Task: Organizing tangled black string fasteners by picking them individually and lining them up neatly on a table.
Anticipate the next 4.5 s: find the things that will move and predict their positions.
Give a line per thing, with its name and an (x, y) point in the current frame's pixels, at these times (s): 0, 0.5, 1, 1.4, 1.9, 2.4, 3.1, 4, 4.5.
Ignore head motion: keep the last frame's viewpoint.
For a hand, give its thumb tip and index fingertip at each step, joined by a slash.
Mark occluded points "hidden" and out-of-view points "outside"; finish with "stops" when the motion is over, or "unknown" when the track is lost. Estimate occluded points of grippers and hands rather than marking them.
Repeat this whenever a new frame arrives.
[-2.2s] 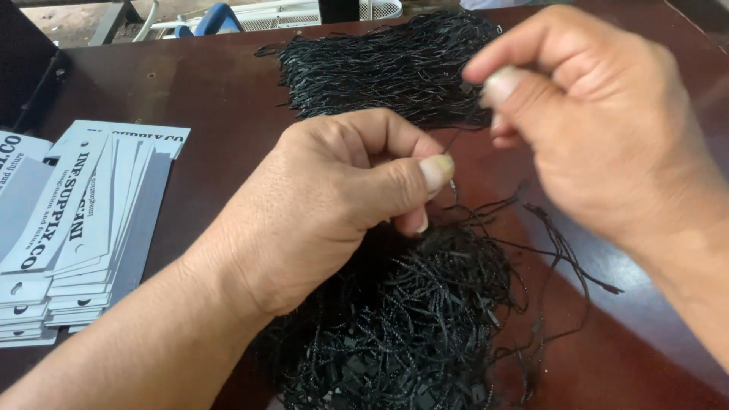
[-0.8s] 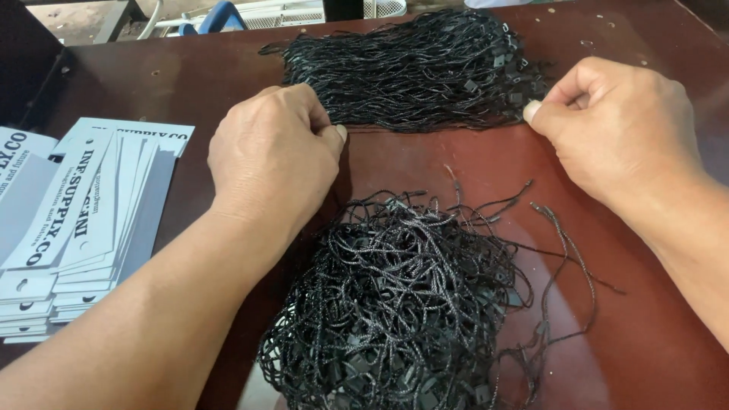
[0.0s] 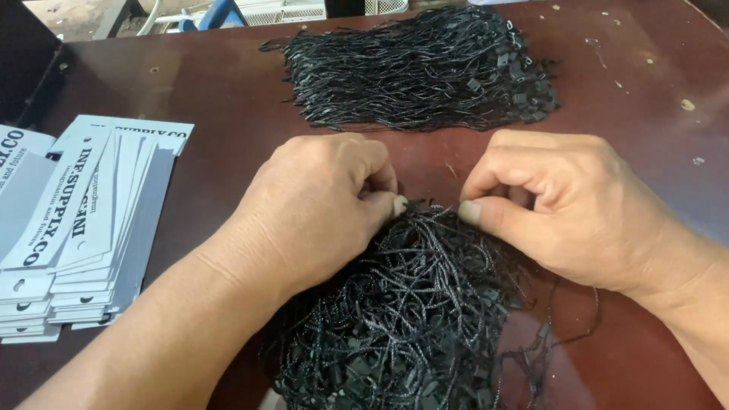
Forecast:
tangled pile of black string fasteners: (393, 310) (393, 308) (396, 305) (393, 310) (393, 313) (401, 319) (400, 325) stops
left hand: (396, 201)/(381, 206) (372, 191)/(366, 198) (375, 204)/(355, 202) (407, 138)/(386, 161) (408, 206)/(405, 205) (416, 170)/(411, 177) (455, 187)/(453, 192) (485, 198)/(477, 159) (443, 176)/(439, 196)
right hand: (464, 202)/(476, 216) (468, 191)/(478, 204) (468, 190)/(477, 203) (469, 166)/(472, 155) (444, 222)/(454, 225) (475, 221)/(481, 228) (473, 164)/(478, 177) (470, 158)/(463, 155) (497, 149)/(479, 151)

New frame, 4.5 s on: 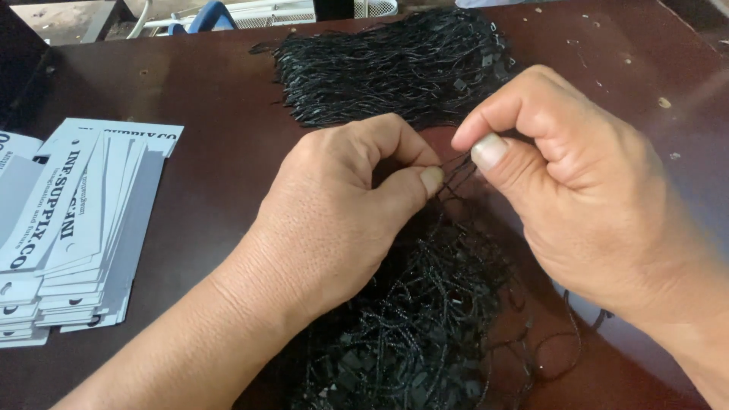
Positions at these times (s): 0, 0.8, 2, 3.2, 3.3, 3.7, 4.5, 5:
black string fastener: (456, 169) (446, 163) (486, 150) (475, 130) (479, 149) (469, 165) (411, 145) (415, 130)
left hand: (432, 171)/(429, 191) (414, 165)/(407, 185) (468, 146)/(451, 102) (361, 171)/(355, 203) (359, 169)/(348, 198) (453, 141)/(438, 181) (274, 76)/(275, 108) (295, 98)/(290, 120)
right hand: (484, 145)/(467, 147) (477, 139)/(470, 150) (492, 147)/(488, 139) (577, 96)/(582, 94) (573, 98)/(584, 101) (433, 202)/(416, 162) (546, 153)/(536, 166) (534, 134)/(527, 121)

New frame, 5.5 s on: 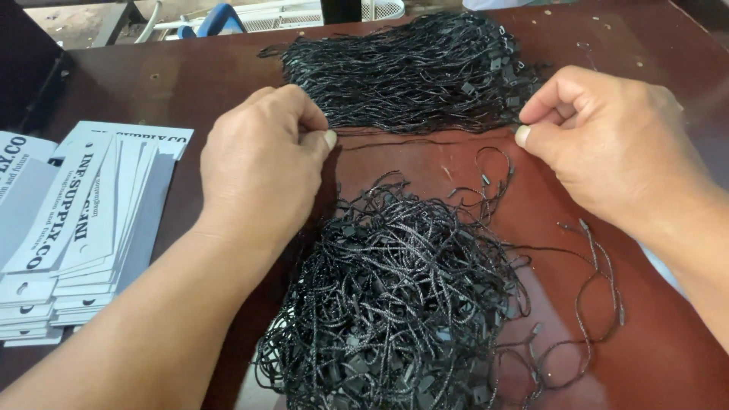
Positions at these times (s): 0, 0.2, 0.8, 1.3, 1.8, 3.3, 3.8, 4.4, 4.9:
tangled pile of black string fasteners: (390, 301) (390, 301) (390, 301) (390, 301) (390, 301) (411, 306) (402, 302) (403, 309) (399, 318)
black string fastener: hidden hidden hidden hidden hidden hidden (441, 191) (475, 178) (530, 147)
left hand: (323, 134)/(319, 141) (316, 122)/(312, 133) (329, 158)/(314, 144) (326, 142)/(309, 163) (363, 182)/(347, 195) (415, 193)/(425, 181) (406, 197)/(419, 187) (408, 183)/(402, 145) (444, 208)/(433, 237)
right hand: (528, 132)/(530, 129) (534, 126)/(534, 124) (553, 144)/(512, 133) (511, 174)/(498, 162) (504, 179)/(505, 186) (503, 206)/(492, 202) (450, 200)/(448, 201) (494, 172)/(495, 177) (609, 102)/(623, 106)

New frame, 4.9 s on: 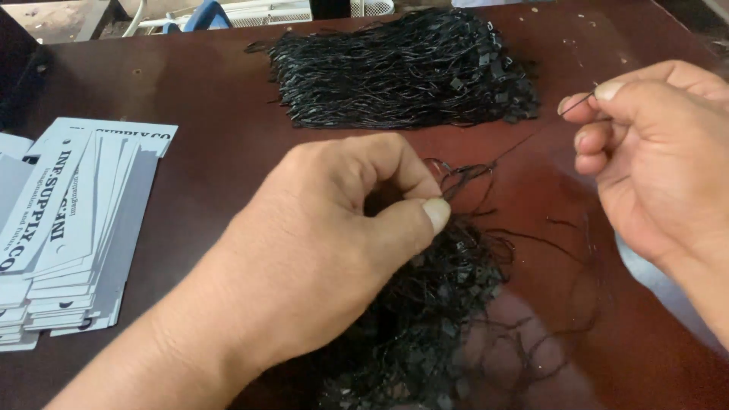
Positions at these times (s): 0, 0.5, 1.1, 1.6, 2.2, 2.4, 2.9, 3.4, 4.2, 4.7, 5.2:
tangled pile of black string fasteners: (393, 313) (383, 327) (367, 307) (367, 307) (367, 307) (367, 307) (367, 307) (367, 307) (367, 307) (384, 318) (389, 316)
black string fastener: (524, 141) (545, 144) (469, 121) (425, 134) (419, 127) (419, 127) (417, 127) hidden hidden hidden hidden
black string fastener: (581, 262) (581, 262) (581, 262) (581, 262) (581, 262) (581, 262) (581, 262) (565, 231) (538, 227) stops
black string fastener: hidden hidden hidden hidden hidden hidden hidden hidden hidden (458, 173) (442, 173)
left hand: (438, 202)/(427, 232) (375, 258)/(422, 236) (362, 119)/(374, 154) (317, 137)/(313, 154) (314, 121)/(305, 135) (315, 120)/(300, 138) (286, 83)/(286, 112) (379, 155)/(359, 177) (413, 195)/(387, 188) (452, 184)/(434, 187) (450, 186)/(416, 177)
right hand: (600, 97)/(614, 101) (637, 79)/(635, 53) (572, 91)/(586, 79) (534, 124)/(529, 125) (522, 114)/(530, 119) (522, 111)/(532, 121) (571, 147)/(554, 142) (549, 185)/(541, 198) (517, 180)/(510, 191) (473, 178)/(468, 161) (448, 192)/(455, 182)

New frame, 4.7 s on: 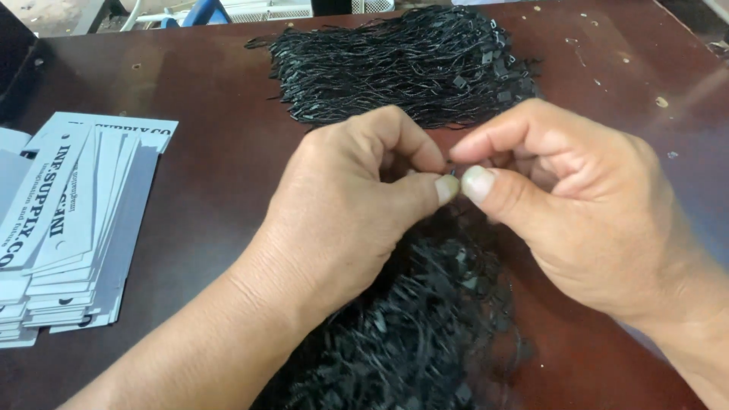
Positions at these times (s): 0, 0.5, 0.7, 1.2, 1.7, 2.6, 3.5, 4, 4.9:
tangled pile of black string fasteners: (382, 319) (386, 317) (388, 312) (388, 312) (388, 312) (388, 312) (388, 312) (400, 312) (408, 313)
black string fastener: (456, 173) (439, 173) (474, 155) (505, 139) (420, 145) (421, 127) (408, 126) hidden hidden
left hand: (449, 184)/(431, 187) (448, 186)/(413, 177) (428, 186)/(421, 173) (440, 161)/(435, 199) (302, 144)/(306, 156) (309, 129)/(293, 141) (438, 188)/(438, 171) (409, 181)/(414, 184) (426, 177)/(423, 99)
right hand: (470, 178)/(465, 161) (445, 192)/(452, 182) (496, 126)/(507, 141) (571, 104)/(565, 98) (539, 133)/(534, 139) (535, 113)/(535, 114) (520, 123)/(522, 126) (518, 125)/(520, 131) (430, 196)/(433, 183)

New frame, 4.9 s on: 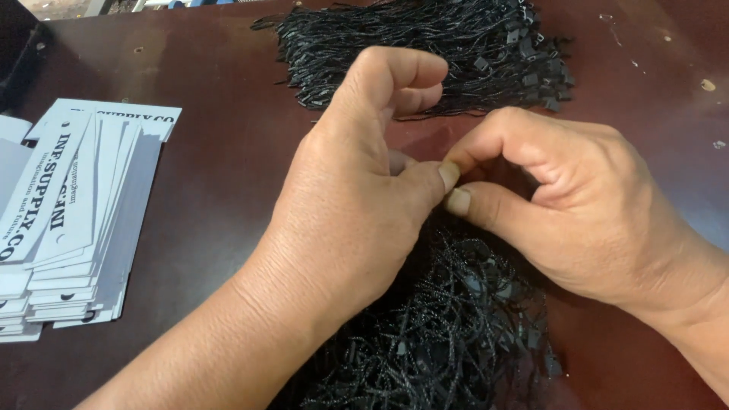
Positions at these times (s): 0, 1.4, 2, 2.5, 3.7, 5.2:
tangled pile of black string fasteners: (421, 319) (402, 329) (404, 319) stops
black string fastener: (456, 186) (504, 167) (510, 162) (544, 175) (522, 161) (431, 124)
left hand: (445, 170)/(443, 83) (451, 196)/(462, 189) (520, 191)/(474, 179) (536, 216)/(528, 229) (496, 220)/(472, 273) (309, 133)/(311, 146)
right hand: (447, 191)/(451, 176) (551, 112)/(545, 101) (517, 126)/(535, 134) (539, 128)/(548, 126) (543, 121)/(558, 106) (557, 110)/(548, 120)

